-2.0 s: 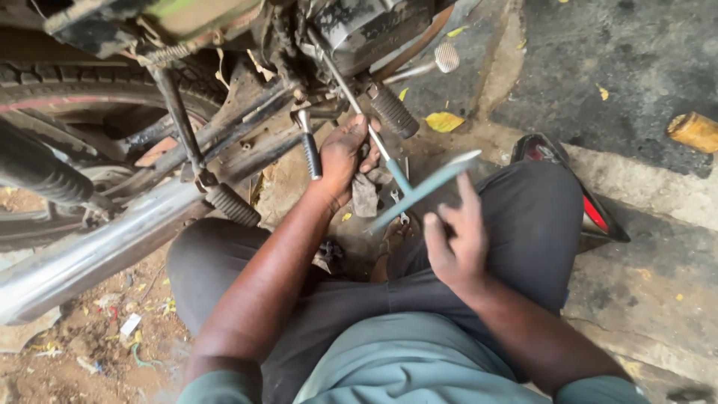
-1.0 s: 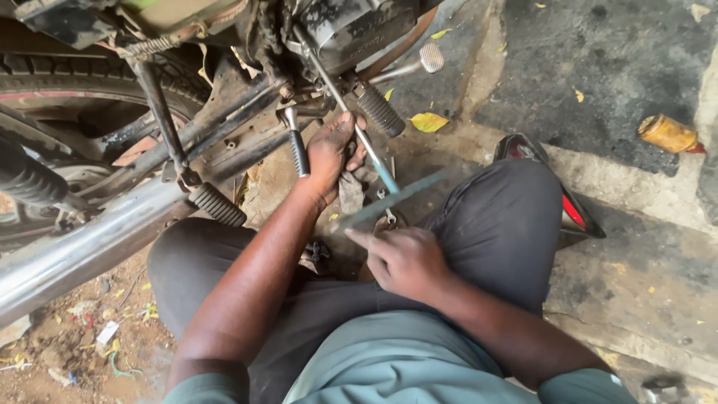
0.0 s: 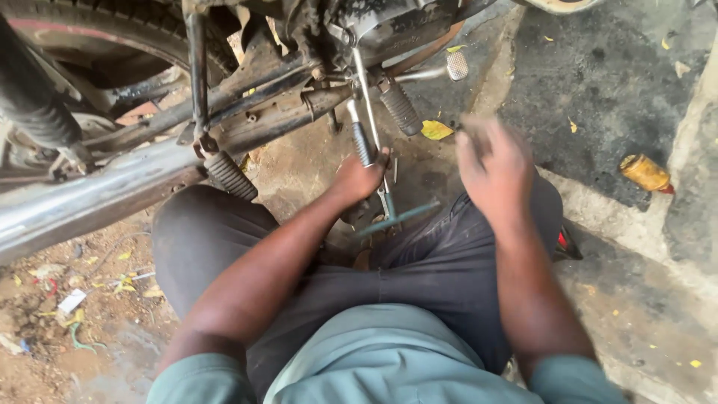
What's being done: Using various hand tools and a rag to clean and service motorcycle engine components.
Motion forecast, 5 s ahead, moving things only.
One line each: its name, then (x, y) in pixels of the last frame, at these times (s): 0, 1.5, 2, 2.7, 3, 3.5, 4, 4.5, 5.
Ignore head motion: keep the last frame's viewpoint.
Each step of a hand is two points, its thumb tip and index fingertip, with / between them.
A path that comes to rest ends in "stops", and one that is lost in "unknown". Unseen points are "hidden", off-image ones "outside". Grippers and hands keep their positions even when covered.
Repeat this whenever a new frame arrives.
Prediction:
T-handle socket wrench with teal grip: (380, 180) hidden hidden (414, 202) stops
dirty grey rag: (357, 211) hidden (385, 208) (477, 157) (445, 144) (461, 167) (447, 184) (440, 188) (444, 178)
long steel bolt: hidden (412, 89) (413, 149) (411, 141) (427, 156) (421, 152) (430, 177) (421, 160) (470, 131)
left hand: (388, 146)/(381, 170) (384, 174)/(370, 173) (403, 134)/(408, 139) (397, 137)/(399, 138) (420, 163)/(422, 165) (409, 157)/(410, 154) (415, 174)/(418, 173) (416, 166)/(416, 162) (442, 192)/(421, 164)
right hand: (463, 135)/(468, 121) (421, 104)/(425, 96) (422, 161)/(427, 148) (515, 179)/(511, 154) (436, 174)/(445, 161) (488, 127)/(469, 119) (470, 125)/(456, 129) (439, 166)/(442, 162) (477, 136)/(465, 140)

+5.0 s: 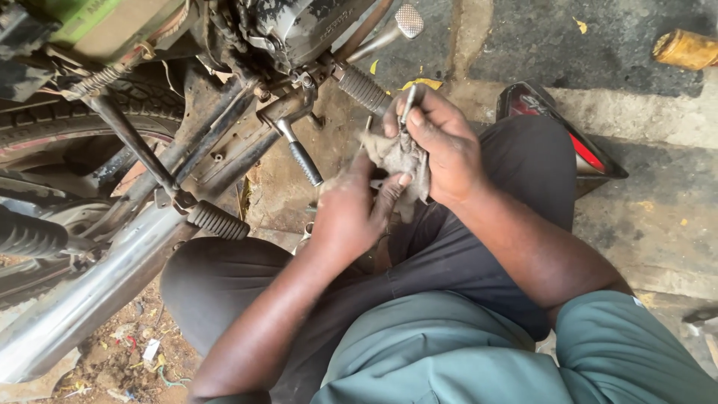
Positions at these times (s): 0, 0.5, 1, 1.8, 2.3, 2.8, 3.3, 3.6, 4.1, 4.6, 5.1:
dirty grey rag: (398, 163) (340, 126) (357, 183) (360, 198) (314, 146) (383, 166) (375, 149) (382, 176) (367, 162) (371, 163) (353, 135)
long steel bolt: (407, 107) (386, 122) (373, 144) (398, 116) (414, 97) (384, 143) hidden hidden hidden (392, 144) (385, 144)
left hand: (402, 177)/(375, 152) (340, 153)/(340, 157) (362, 150)/(351, 148) (378, 160)/(358, 163) (295, 125)/(307, 122) (374, 150)/(363, 148) (379, 159)/(371, 146) (378, 162)/(367, 151) (366, 163)/(361, 153) (366, 163)/(357, 148) (356, 151)/(354, 146)
right hand: (415, 110)/(406, 117) (407, 109)/(408, 111) (373, 152)/(380, 139) (375, 141)/(379, 154) (445, 85)/(443, 91) (389, 123)/(397, 147) (387, 135)/(392, 138) (383, 130)/(393, 146) (375, 145)/(387, 147) (387, 153)/(397, 142) (384, 149)/(393, 138)

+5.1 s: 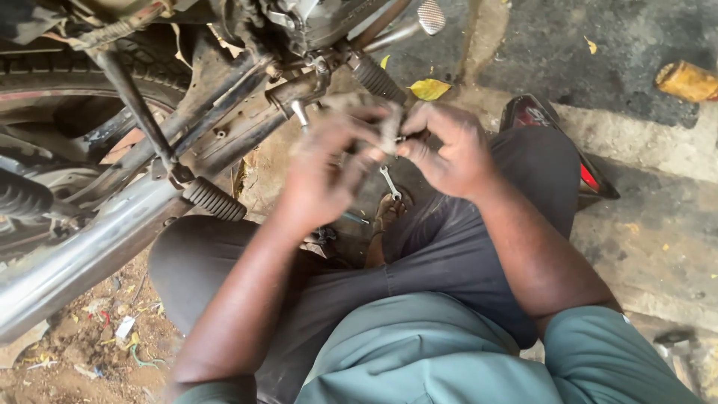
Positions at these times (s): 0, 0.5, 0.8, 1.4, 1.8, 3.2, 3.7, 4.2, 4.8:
dirty grey rag: (370, 126) (372, 166) (372, 148) (350, 144) (378, 140) (359, 123) (359, 130) (349, 121) (353, 140)
long steel bolt: (398, 139) (398, 131) (397, 126) (396, 114) hidden hidden hidden hidden hidden
left hand: (371, 143)/(370, 137) (373, 151)/(368, 145) (366, 150)/(358, 142) (343, 122)/(335, 121) (374, 153)/(366, 133) (349, 133)/(344, 114) (344, 137)/(343, 116) (340, 136)/(334, 111) (358, 141)/(349, 130)
right hand: (397, 143)/(407, 134) (392, 132)/(408, 142) (383, 145)/(395, 138) (406, 119)/(421, 113) (381, 151)/(397, 142) unknown

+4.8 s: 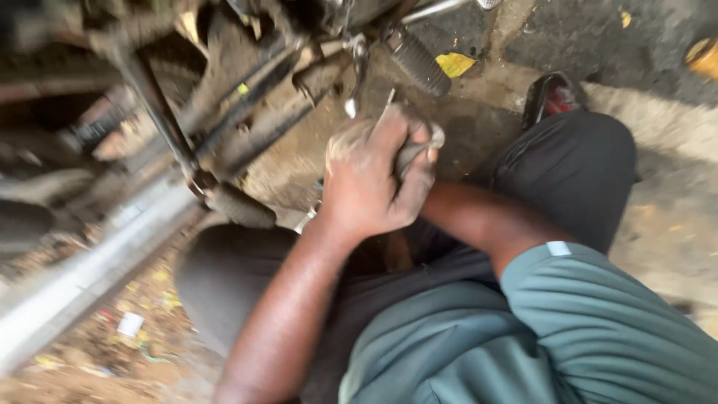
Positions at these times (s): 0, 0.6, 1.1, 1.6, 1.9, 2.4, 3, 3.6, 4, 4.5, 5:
T-handle socket wrench with teal grip: hidden hidden (503, 129) (385, 145) (390, 138) (380, 116) (379, 131) (422, 87) (426, 89) (413, 118) (411, 109)
dirty grey rag: (417, 151) (398, 176) (429, 109) (375, 154) (387, 142) (415, 132) (398, 148) (399, 132) (400, 121) (400, 107) (404, 99)
left hand: (421, 153)/(414, 142) (405, 154)/(402, 151) (400, 131)/(400, 118) (398, 132)/(368, 127) (398, 128)/(367, 129) (421, 132)/(411, 105) (406, 133)/(396, 124) (397, 119)/(400, 113) (398, 128)/(400, 129) (388, 113)/(387, 100) (371, 118)/(380, 79)
right hand: (372, 162)/(379, 166) (361, 184)/(357, 181) (592, 132)/(591, 137) (437, 204)/(440, 161) (441, 187)/(436, 143) (431, 165)/(426, 121) (486, 177)/(482, 165) (459, 199)/(461, 186) (452, 200)/(453, 167) (429, 241)/(427, 226) (446, 231)/(458, 206)

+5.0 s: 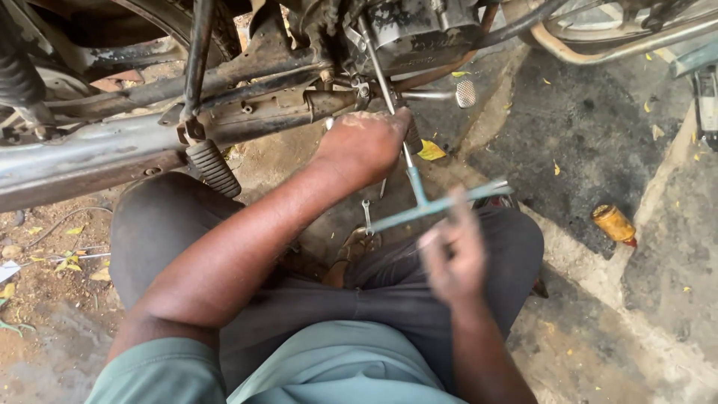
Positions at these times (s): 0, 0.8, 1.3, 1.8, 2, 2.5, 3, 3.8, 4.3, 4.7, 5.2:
T-handle socket wrench with teal grip: (408, 159) (401, 164) (400, 165) (397, 165) (396, 167) (398, 154) (404, 165) (408, 172) stops
dirty grey rag: (412, 137) (358, 187) (346, 196) (343, 197) (341, 197) (337, 196) (343, 257) (340, 257) (337, 265) stops
left hand: (382, 139)/(399, 116) (386, 123)/(390, 104) (387, 128)/(387, 110) (373, 131)/(384, 104) (374, 130)/(383, 104) (379, 139)/(396, 113) (369, 240)/(371, 227) (376, 240)/(365, 239) (389, 243)/(375, 243) stops
right hand: (410, 247)/(428, 228) (423, 230)/(442, 191) (395, 247)/(406, 205) (375, 257)/(385, 215) (404, 238)/(417, 215) (406, 191)/(406, 146) (414, 176)/(413, 151) (406, 191)/(421, 176) (402, 185)/(416, 185) stops

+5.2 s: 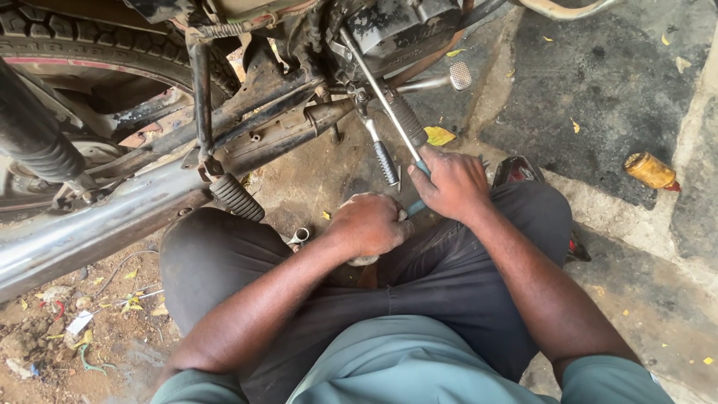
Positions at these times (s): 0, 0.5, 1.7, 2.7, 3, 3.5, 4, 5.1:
T-handle socket wrench with teal grip: (415, 154) (414, 178) (392, 162) (391, 157) (384, 161) (389, 155) (385, 153) (393, 159)
dirty grey rag: (363, 259) hidden hidden hidden hidden (365, 196) (370, 194) (370, 192)
left hand: (409, 229)/(395, 228) (407, 255)/(394, 244) (389, 220)/(378, 216) (398, 217)/(388, 208) (407, 192)/(402, 194) (396, 159)/(397, 170) (386, 151)/(387, 168) (379, 149)/(389, 154)
right hand: (412, 168)/(423, 166) (415, 193)/(426, 187) (391, 172)/(396, 165) (410, 208)/(430, 198) (352, 224)/(353, 212) (416, 200)/(419, 190) (399, 230)/(395, 204) (417, 210)/(416, 200)

